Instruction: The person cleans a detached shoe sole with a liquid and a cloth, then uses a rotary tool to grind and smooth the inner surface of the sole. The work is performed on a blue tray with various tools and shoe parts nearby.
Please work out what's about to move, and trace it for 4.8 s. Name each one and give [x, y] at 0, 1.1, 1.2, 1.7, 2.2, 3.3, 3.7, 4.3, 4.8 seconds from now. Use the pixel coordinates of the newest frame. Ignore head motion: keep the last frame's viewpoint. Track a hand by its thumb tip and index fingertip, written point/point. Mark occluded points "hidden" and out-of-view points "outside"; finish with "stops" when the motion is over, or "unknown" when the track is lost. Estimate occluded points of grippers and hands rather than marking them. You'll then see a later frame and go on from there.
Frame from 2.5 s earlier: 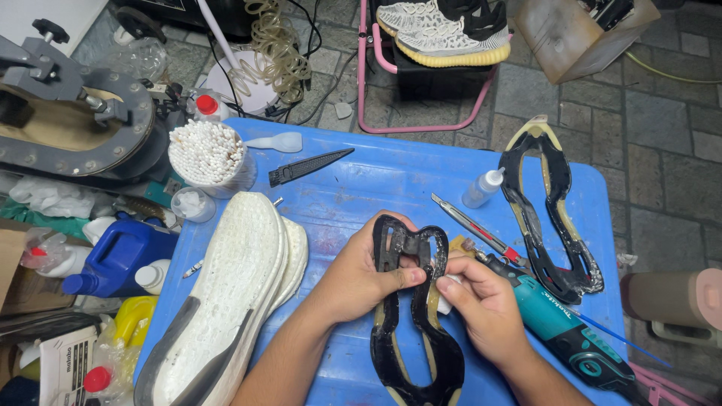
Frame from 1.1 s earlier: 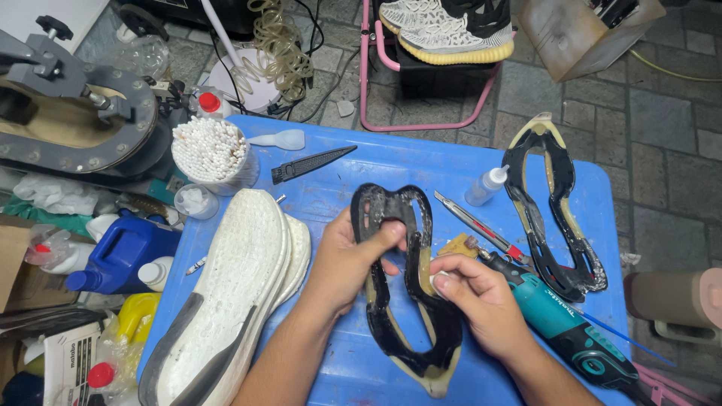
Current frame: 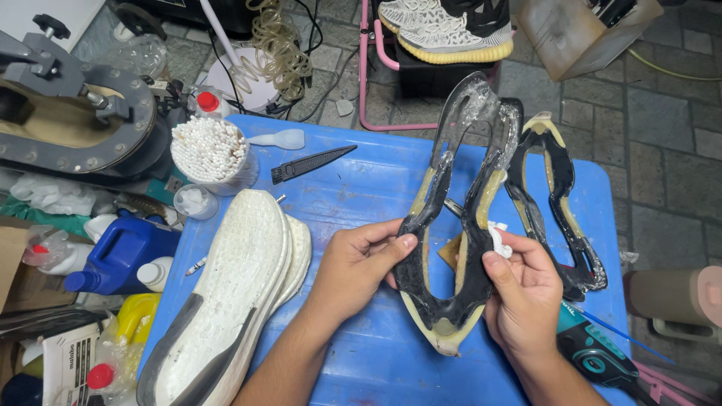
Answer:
black shoe outsole with cut-out centre: [463, 214] [382, 231] [386, 234] [384, 230] [384, 230] [384, 230] [384, 230] [382, 268] [383, 271]
teal Makita rotary tool: [578, 336] [523, 304] [528, 300] [524, 306] [470, 328] [491, 304] [485, 298] [485, 305] [513, 318]
small white cleaning cloth: [499, 240] [406, 301] [406, 301] hidden hidden hidden hidden hidden hidden
left hand: [411, 243]/[419, 224] [351, 238]/[343, 215] [358, 245]/[347, 216] [412, 343]/[419, 334] outside outside outside/[360, 388] [379, 312]/[351, 248] [404, 247]/[376, 232]
right hand: [492, 257]/[495, 235] [497, 318]/[514, 280] [510, 315]/[535, 268] [517, 328]/[536, 276] [461, 317]/[436, 287] [480, 300]/[470, 251] [470, 290]/[462, 250] [465, 313]/[463, 256] [498, 335]/[490, 266]

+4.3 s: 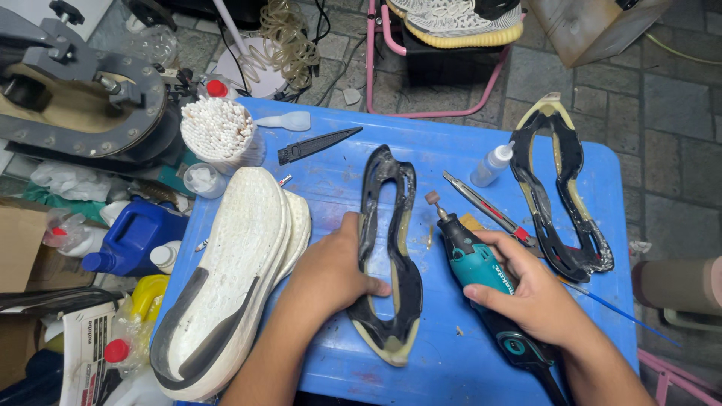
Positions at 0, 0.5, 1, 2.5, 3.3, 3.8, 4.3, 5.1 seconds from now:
black shoe outsole with cut-out centre: [387, 254] [389, 258] [393, 274] [391, 277] [390, 278] [396, 286] stops
teal Makita rotary tool: [487, 284] [519, 294] [498, 300] [481, 291] [484, 302] [506, 312] [495, 308] [484, 309]
left hand: [384, 295]/[357, 234] [409, 233]/[381, 218] [418, 227]/[409, 234] [416, 235]/[405, 237] [416, 237]/[404, 238] [414, 258]/[377, 209] [419, 264]/[407, 237] [424, 252]/[416, 231]
right hand: [469, 296]/[468, 241] [502, 316]/[495, 249] [489, 324]/[470, 260] [478, 318]/[448, 258] [486, 330]/[453, 265] [504, 340]/[472, 274] [495, 335]/[469, 274] [484, 334]/[458, 269]

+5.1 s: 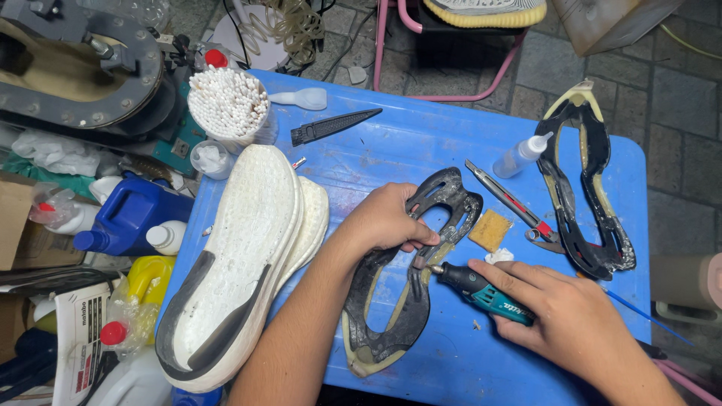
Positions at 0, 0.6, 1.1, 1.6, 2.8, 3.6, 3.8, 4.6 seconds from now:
black shoe outsole with cut-out centre: [408, 271] [409, 271] [409, 269] [409, 270] [409, 271] [413, 241] [411, 235] [410, 234]
teal Makita rotary tool: [499, 301] [497, 300] [502, 296] [497, 302] [495, 303] [523, 310] [527, 311] [514, 307]
left hand: [437, 241]/[428, 218] [437, 241]/[429, 218] [437, 238]/[432, 213] [438, 237]/[431, 214] [438, 242]/[431, 215] [429, 228]/[429, 180] [434, 216]/[428, 166] [438, 232]/[410, 127]
right hand: [496, 325]/[473, 259] [497, 325]/[474, 263] [493, 320]/[476, 250] [494, 326]/[469, 262] [498, 327]/[468, 265] [517, 333]/[500, 273] [520, 335]/[505, 270] [510, 329]/[488, 269]

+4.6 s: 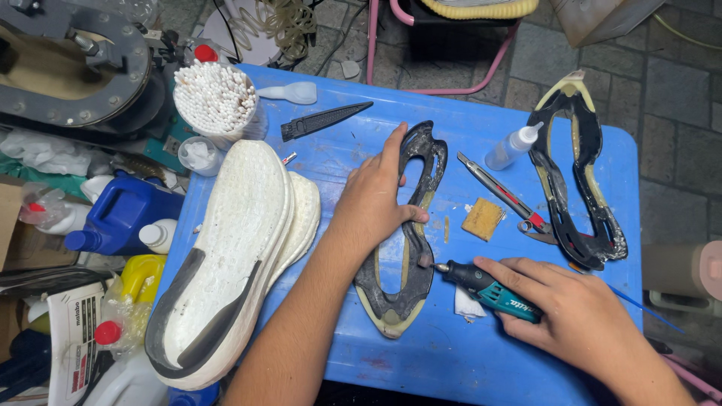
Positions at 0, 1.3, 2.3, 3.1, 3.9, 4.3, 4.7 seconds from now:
black shoe outsole with cut-out centre: [403, 229] [399, 216] [387, 298] [384, 302] stops
teal Makita rotary tool: [508, 300] [590, 298] [481, 278] [482, 282] [473, 287] stops
left hand: [430, 227]/[401, 121] [429, 235]/[434, 200] [392, 277]/[390, 227] [386, 271]/[394, 248] [391, 283]/[399, 246] [397, 292]/[400, 244] [396, 292]/[400, 243]
right hand: [504, 322]/[481, 263] [568, 328]/[586, 249] [465, 305]/[461, 234] [467, 307]/[469, 241] [456, 310]/[453, 243] stops

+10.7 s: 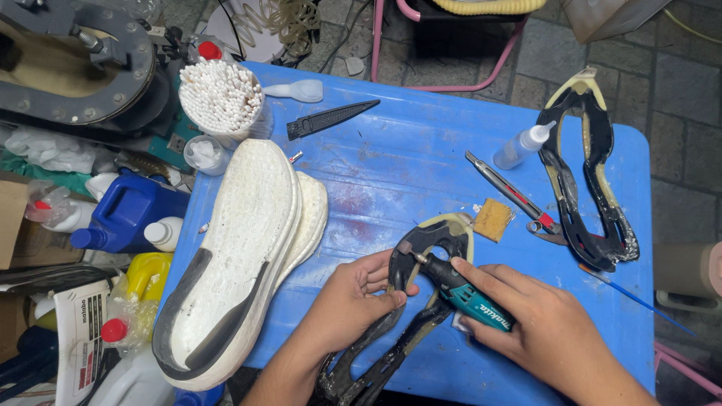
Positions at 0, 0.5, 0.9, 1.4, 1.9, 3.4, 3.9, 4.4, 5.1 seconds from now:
black shoe outsole with cut-out centre: [397, 310] [397, 310] [397, 310] [395, 312] [395, 312] [403, 295] stops
left hand: [402, 299]/[408, 250] [401, 298]/[409, 249] [402, 298]/[410, 250] [403, 299]/[412, 251] [401, 299]/[410, 249] [398, 274]/[390, 253] [400, 285]/[395, 259] stops

